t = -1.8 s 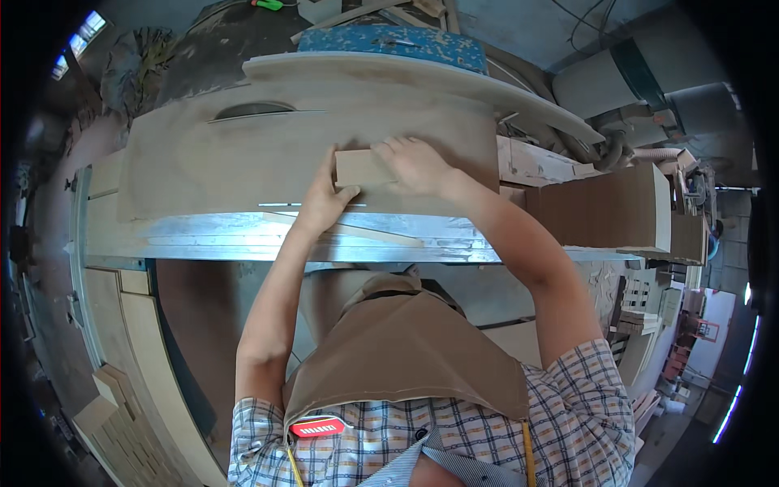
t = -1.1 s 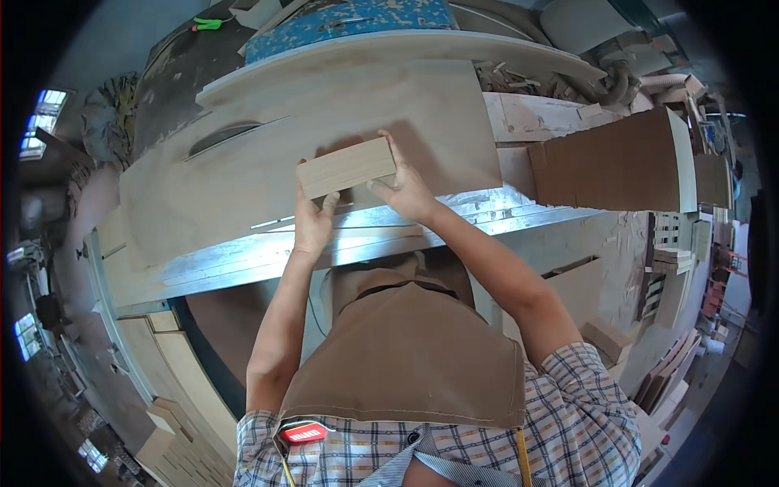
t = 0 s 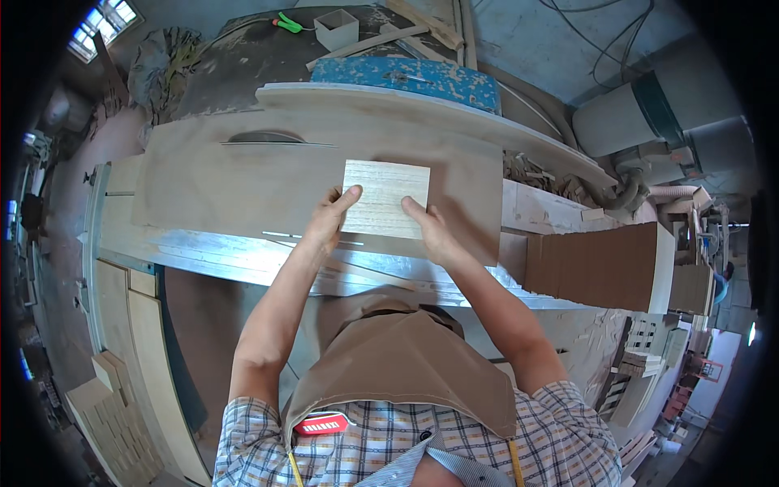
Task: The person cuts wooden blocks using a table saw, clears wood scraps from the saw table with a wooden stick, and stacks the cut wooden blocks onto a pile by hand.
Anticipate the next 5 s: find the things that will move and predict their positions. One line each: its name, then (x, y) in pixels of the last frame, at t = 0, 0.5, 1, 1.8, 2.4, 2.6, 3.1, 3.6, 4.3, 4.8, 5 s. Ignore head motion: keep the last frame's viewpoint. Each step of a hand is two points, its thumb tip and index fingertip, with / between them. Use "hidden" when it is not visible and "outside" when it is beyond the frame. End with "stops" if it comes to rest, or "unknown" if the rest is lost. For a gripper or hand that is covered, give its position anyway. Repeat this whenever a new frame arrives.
bundle of thin wooden boards: (386, 198) (361, 141) (356, 128) (355, 131) (333, 128) (321, 128) (293, 126) (270, 125) (182, 128) (152, 213) (168, 222)
left hand: (359, 187)/(358, 187) (356, 153)/(364, 174) (351, 143)/(365, 159) (363, 141)/(361, 159) (342, 149)/(316, 158) (331, 149)/(306, 158) (305, 146)/(282, 155) (268, 163)/(254, 173) (225, 267)/(219, 267) (179, 229)/(183, 238) (186, 224)/(197, 234)
right hand: (408, 197)/(407, 201) (378, 138)/(376, 151) (370, 132)/(381, 148) (390, 126)/(368, 115) (362, 118)/(339, 114) (351, 118)/(329, 114) (326, 114)/(303, 112) (303, 112)/(280, 111) (208, 114)/(196, 115) (182, 194)/(176, 193) (190, 202)/(188, 196)

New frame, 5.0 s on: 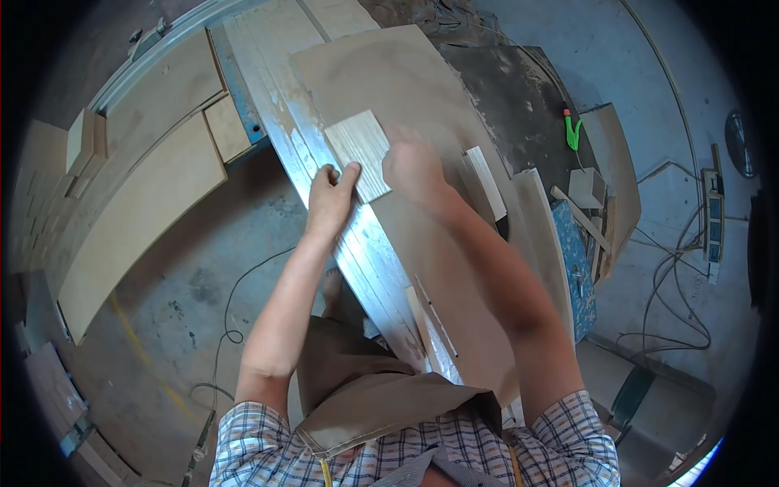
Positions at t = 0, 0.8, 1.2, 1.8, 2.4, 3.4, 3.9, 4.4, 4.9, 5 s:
bundle of thin wooden boards: (362, 153) (324, 263) (236, 300) (68, 141) (57, 149) (69, 139) (69, 139) (69, 139) hidden hidden
long thin wooden stick: (422, 329) (422, 329) (422, 329) hidden hidden (423, 327) (421, 204) (468, 298) (485, 349) (475, 332)
bunch of narrow wood offcuts: (483, 185) (483, 185) (483, 185) (483, 185) (483, 185) (483, 185) (483, 185) (517, 265) hidden hidden
small flat wood offcut: hidden (513, 281) (513, 281) (513, 281) (513, 281) (513, 281) (513, 281) (528, 308) hidden hidden
left hand: (356, 164)/(339, 172) (309, 259)/(315, 251) (222, 292)/(237, 280) (213, 345)/(216, 349) (214, 346)/(218, 347) (214, 294)/(216, 289) (227, 296)/(227, 289) (225, 274)/(225, 267) (245, 252)/(246, 244) (246, 255)/(246, 247)
right hand: (384, 154)/(387, 144) (341, 251)/(334, 248) (252, 276)/(251, 275) (84, 116)/(96, 123) (72, 129)/(88, 130) (432, 372)/(440, 366) (395, 248)/(389, 245) (432, 328)/(420, 327) (436, 363)/(435, 359) (426, 358)/(430, 354)

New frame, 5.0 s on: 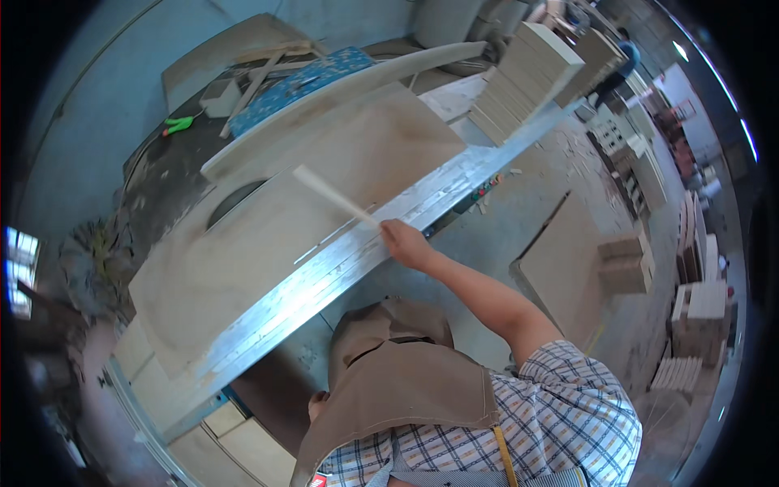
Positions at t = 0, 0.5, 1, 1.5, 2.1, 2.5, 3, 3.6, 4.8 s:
bundle of thin wooden boards: hidden (546, 46) (536, 43) (530, 44) (535, 46) (536, 44) (530, 39) (421, 120) (359, 172)
long thin wooden stick: (338, 198) (320, 256) hidden hidden hidden hidden hidden (332, 250) (332, 250)
left hand: (328, 394)/(325, 394) (312, 365)/(312, 360) (462, 107)/(453, 117) (528, 45)/(515, 67) (547, 48)/(534, 69) (550, 47)/(533, 66) (542, 39)/(528, 52) (437, 134)/(413, 140) (362, 190)/(334, 176)
right hand: (385, 233)/(384, 228) (360, 246)/(353, 232) (541, 34)/(552, 31) (540, 43)/(541, 51) (545, 47)/(543, 53) (548, 43)/(547, 53) (549, 37)/(545, 52) (449, 104)/(431, 117) (393, 168)/(384, 135)

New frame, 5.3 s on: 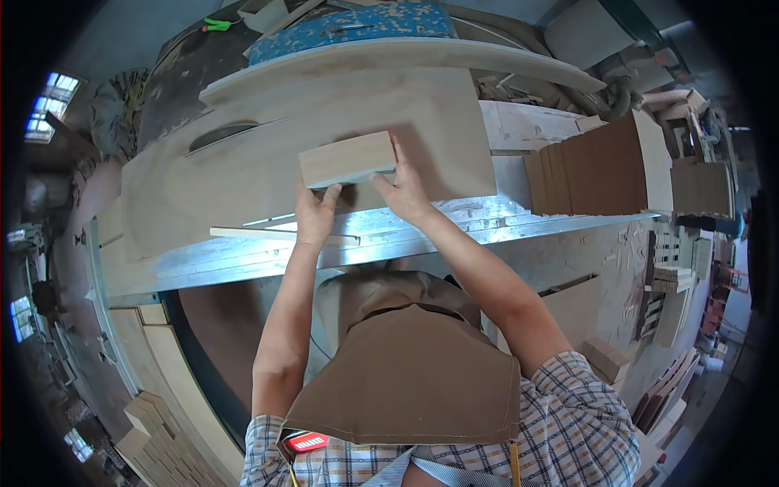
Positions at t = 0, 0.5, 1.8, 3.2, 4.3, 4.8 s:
bundle of thin wooden boards: (348, 161) (346, 161) (320, 115) (308, 99) (246, 118) (226, 125)
left hand: (338, 185)/(314, 160) (334, 184)/(309, 159) (309, 129)/(326, 145) (325, 114)/(300, 126) (258, 131)/(240, 147) (230, 181)/(223, 187)
right hand: (374, 174)/(392, 132) (375, 169)/(387, 126) (333, 114)/(354, 125) (336, 80)/(312, 78) (269, 94)/(246, 98) (247, 101)/(225, 106)

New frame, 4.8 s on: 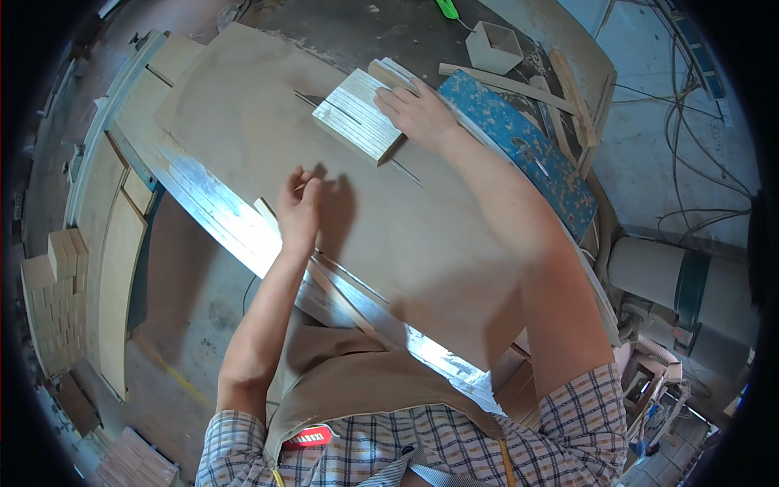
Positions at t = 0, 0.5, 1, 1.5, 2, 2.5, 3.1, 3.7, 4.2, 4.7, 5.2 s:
bundle of thin wooden boards: (360, 114) (304, 67) (210, 73) (193, 149) (193, 171) (188, 294) (105, 296) (46, 254) (45, 263) stops
long thin wooden stick: (323, 280) (323, 280) (323, 280) (323, 280) (323, 280) (323, 280) (323, 280) (323, 280) (323, 280) (323, 280) (308, 242)
left hand: (315, 178)/(302, 167) (258, 226)/(250, 216) (219, 205)/(217, 195) (201, 165)/(210, 171) (195, 184)/(208, 189) (187, 302)/(203, 288) (173, 329)/(179, 326) (211, 370)/(218, 370) (203, 362)/(212, 366) (209, 360)/(212, 362) (214, 327)/(215, 323)
right hand: (400, 116)/(378, 97) (339, 70)/(321, 59) (247, 64)/(236, 60) (207, 140)/(224, 124) (208, 163)/(235, 158) (198, 283)/(213, 277) (110, 278)/(128, 276) (45, 238)/(57, 234) (52, 234)/(63, 233) (221, 277)/(218, 257) (348, 296)/(356, 284)

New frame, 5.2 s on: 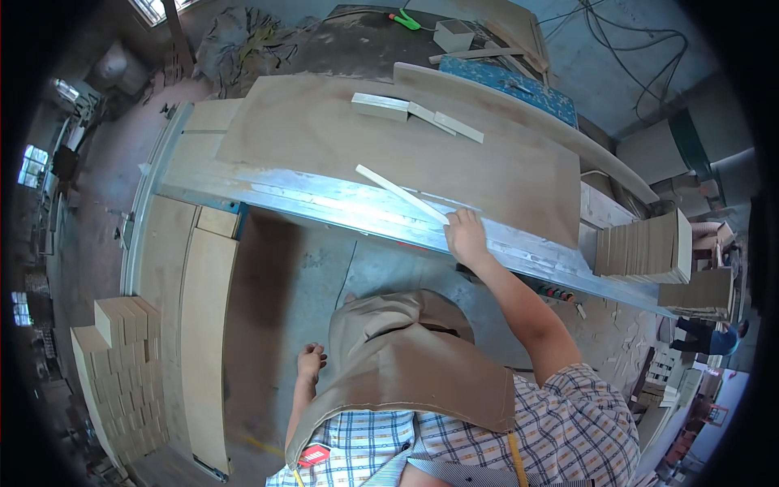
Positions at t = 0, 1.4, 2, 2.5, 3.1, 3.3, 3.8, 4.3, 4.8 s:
bundle of thin wooden boards: (682, 246) (682, 246) (682, 246) (679, 241) (666, 233) (665, 233) (667, 234) (669, 234) (658, 220)
long thin wooden stick: (403, 195) (473, 175) (399, 197) hidden hidden hidden hidden hidden hidden
left hand: (321, 344)/(320, 344) (308, 279)/(307, 274) (365, 258)/(371, 250) (585, 215)/(573, 219) (672, 238)/(654, 243) (669, 241)/(655, 245) (670, 245)/(655, 247) (671, 248)/(651, 242) (669, 233)/(652, 227)
right hand: (449, 227)/(450, 215) (478, 228)/(480, 229) (438, 229)/(444, 213) (691, 239)/(702, 245) (678, 240)/(669, 251) (677, 240)/(669, 251) (678, 237)/(670, 251) (681, 236)/(673, 252) (675, 227)/(668, 235)

